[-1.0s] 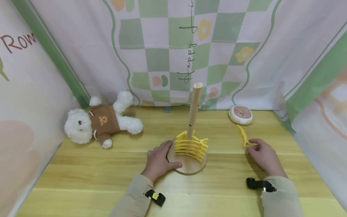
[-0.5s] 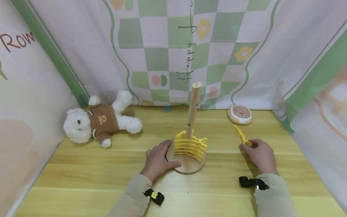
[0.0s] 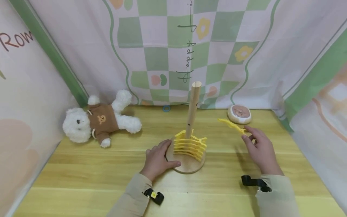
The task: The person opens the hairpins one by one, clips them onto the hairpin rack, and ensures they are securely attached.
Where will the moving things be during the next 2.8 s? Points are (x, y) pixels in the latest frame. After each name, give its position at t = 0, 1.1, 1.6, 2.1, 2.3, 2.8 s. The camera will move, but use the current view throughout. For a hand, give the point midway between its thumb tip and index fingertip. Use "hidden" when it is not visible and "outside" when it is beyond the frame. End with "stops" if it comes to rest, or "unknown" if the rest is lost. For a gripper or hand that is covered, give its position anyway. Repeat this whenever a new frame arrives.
yellow hair clip: (235, 127) (206, 135) (198, 135) (195, 134) (195, 134) (191, 133)
right hand: (250, 130) (225, 140) (219, 140) (216, 138) (215, 138) (211, 137)

